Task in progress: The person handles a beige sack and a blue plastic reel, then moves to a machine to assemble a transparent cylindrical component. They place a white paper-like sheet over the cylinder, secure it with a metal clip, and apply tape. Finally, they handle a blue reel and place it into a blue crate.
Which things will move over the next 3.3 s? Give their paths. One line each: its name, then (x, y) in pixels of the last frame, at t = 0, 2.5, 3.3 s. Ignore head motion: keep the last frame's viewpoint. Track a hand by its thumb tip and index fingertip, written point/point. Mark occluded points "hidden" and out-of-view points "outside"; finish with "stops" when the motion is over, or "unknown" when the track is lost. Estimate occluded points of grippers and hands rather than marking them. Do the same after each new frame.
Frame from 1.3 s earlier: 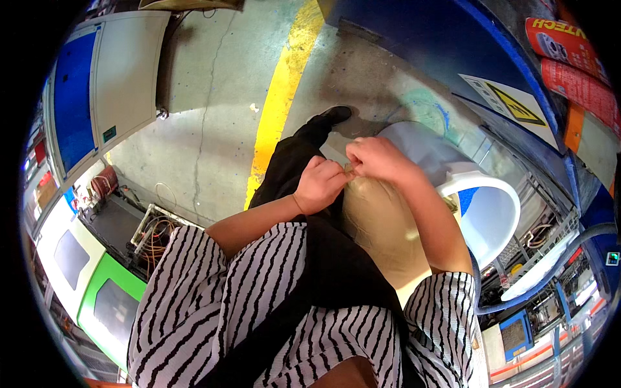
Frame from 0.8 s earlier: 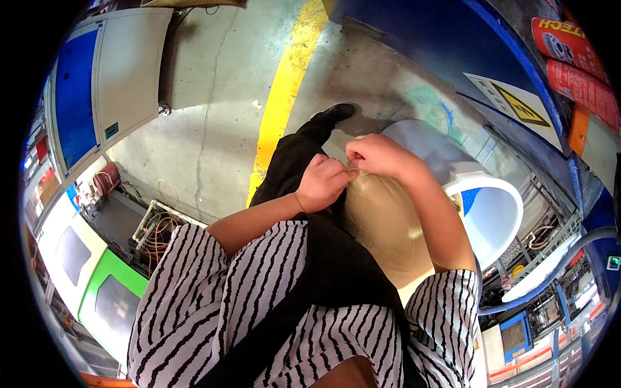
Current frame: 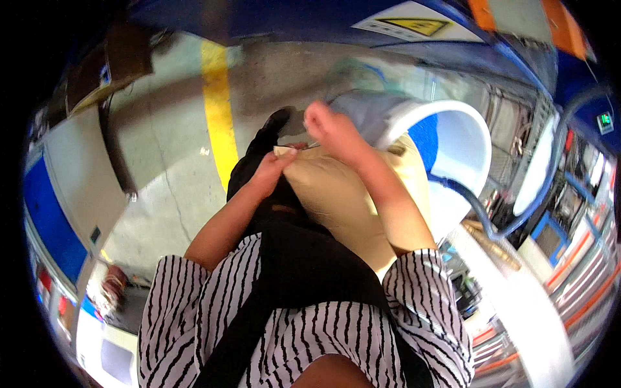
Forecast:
beige woven sack: (351, 202) (404, 218) (404, 226)
thin white string: hidden (455, 322) (446, 194)
left hand: (296, 151)/(302, 149) (436, 134)/(433, 130) (465, 94)/(467, 101)
right hand: (308, 129)/(310, 127) outside/(482, 387) (379, 316)/(380, 312)

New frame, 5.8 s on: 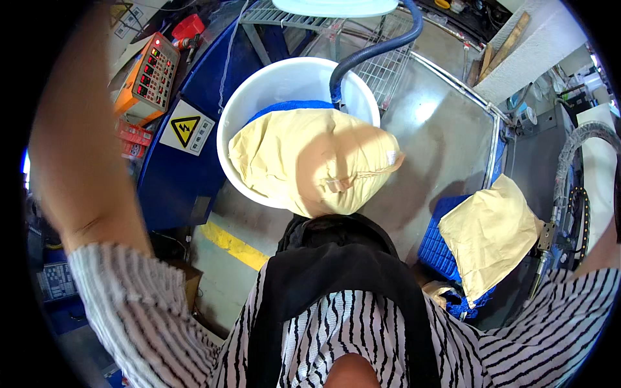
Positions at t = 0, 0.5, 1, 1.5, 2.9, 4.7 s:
beige woven sack: (312, 160) (322, 158) (311, 166) (309, 162) (226, 120) hidden
thin white string: (229, 58) (490, 195) hidden hidden outside hidden
right hand: (523, 120)/(516, 121) (572, 216)/(569, 212) (402, 154)/(391, 152) (400, 176)/(394, 173) outside/(210, 10) unknown

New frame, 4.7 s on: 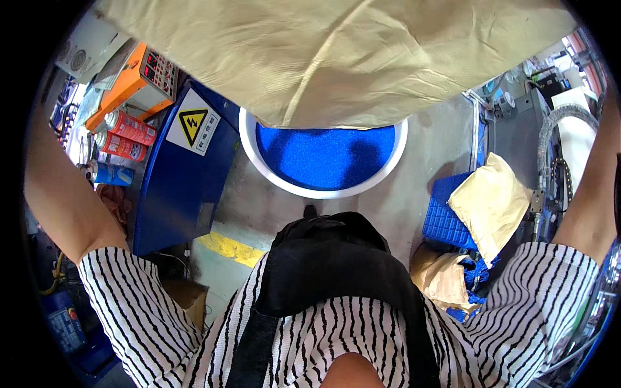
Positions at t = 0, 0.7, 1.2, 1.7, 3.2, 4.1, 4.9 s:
beige woven sack: hidden (435, 137) (562, 263) (508, 223) hidden hidden hidden
thin white string: hidden hidden (574, 299) hidden outside outside outside

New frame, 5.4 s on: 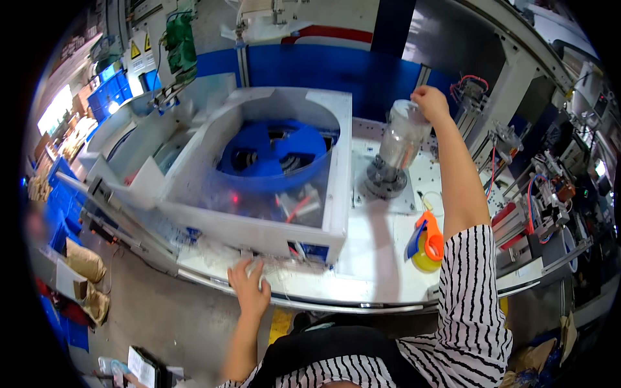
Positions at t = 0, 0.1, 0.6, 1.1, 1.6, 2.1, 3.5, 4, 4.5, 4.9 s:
clear plastic wrap: (407, 126) (407, 128) (413, 129) (408, 137) (402, 138) (391, 147) (401, 148) stops
white sheet with square hole: (374, 247) (374, 247) (374, 247) (374, 247) (374, 247) (374, 247) (361, 255) (419, 205) (441, 194) (418, 141)
left hand: (262, 282)/(261, 265) (258, 285)/(259, 270) (230, 266)/(236, 255) (381, 156)/(398, 138) (402, 92)/(411, 100) (382, 106)/(384, 116) (366, 246)/(397, 219) (410, 210)/(421, 163) (424, 131)/(423, 137) (406, 120)/(403, 120)
right hand: (412, 97)/(415, 96) (411, 104)/(415, 102) (414, 106)/(417, 106) (420, 161)/(423, 163) (439, 111)/(424, 106) (423, 134)/(412, 131) (361, 253)/(364, 251) (428, 174)/(429, 176) (454, 141)/(451, 145) (456, 113)/(452, 114)

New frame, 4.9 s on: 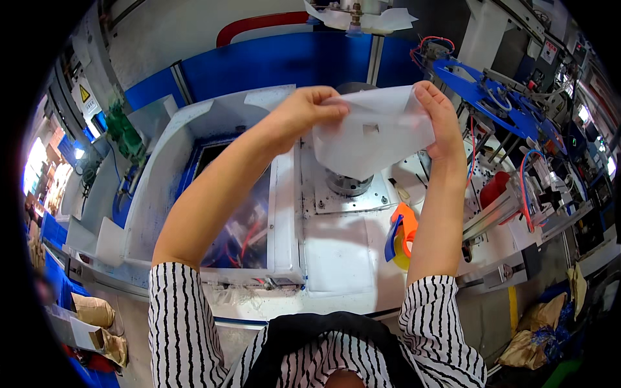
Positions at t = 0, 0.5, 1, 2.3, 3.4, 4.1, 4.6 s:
white sheet with square hole: (372, 131) (357, 94) (358, 95) (360, 98) (368, 103) (370, 102) (368, 110)
left hand: (347, 110)/(345, 110) (343, 73)/(331, 73) (343, 73)/(333, 70) (335, 115)/(341, 103) (365, 94)/(362, 77) (371, 95)/(369, 73) (375, 98)/(378, 87)
right hand: (415, 87)/(410, 89) (397, 87)/(394, 90) (400, 83)/(397, 86) (398, 110)/(397, 102) (394, 110)/(388, 102) (424, 125)/(418, 136) (393, 195)/(400, 192)

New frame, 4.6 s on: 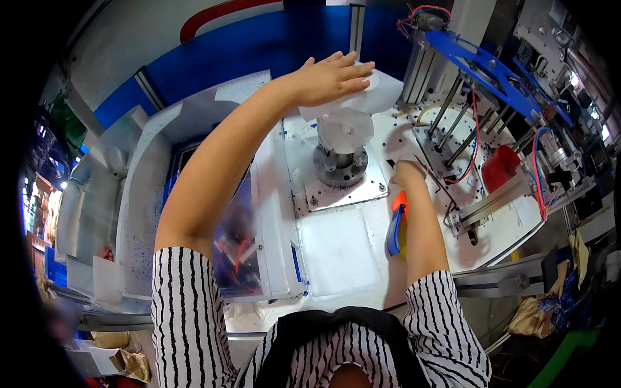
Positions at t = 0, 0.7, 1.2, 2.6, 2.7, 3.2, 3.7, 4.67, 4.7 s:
white sheet with square hole: (354, 93) (337, 84) (337, 84) (343, 82) stops
white cable tie loop: (411, 169) (369, 35) (355, 49) (346, 79) (346, 80) (347, 88) (350, 91) (352, 96) (352, 96)
left hand: (361, 78)/(362, 63) (361, 2)/(361, 19) (328, 25)/(328, 27) (324, 66)/(320, 67) (323, 65)/(320, 65) (331, 75)/(330, 59) (337, 79)/(323, 61) (332, 115)/(342, 107) (332, 116)/(342, 107)
right hand: (388, 177)/(396, 173) (377, 92)/(380, 83) (378, 37)/(377, 35) (370, 64)/(363, 63) (371, 67)/(364, 66) (374, 85)/(361, 72) (374, 91)/(358, 79) (376, 100)/(379, 106) (379, 99)/(382, 106)

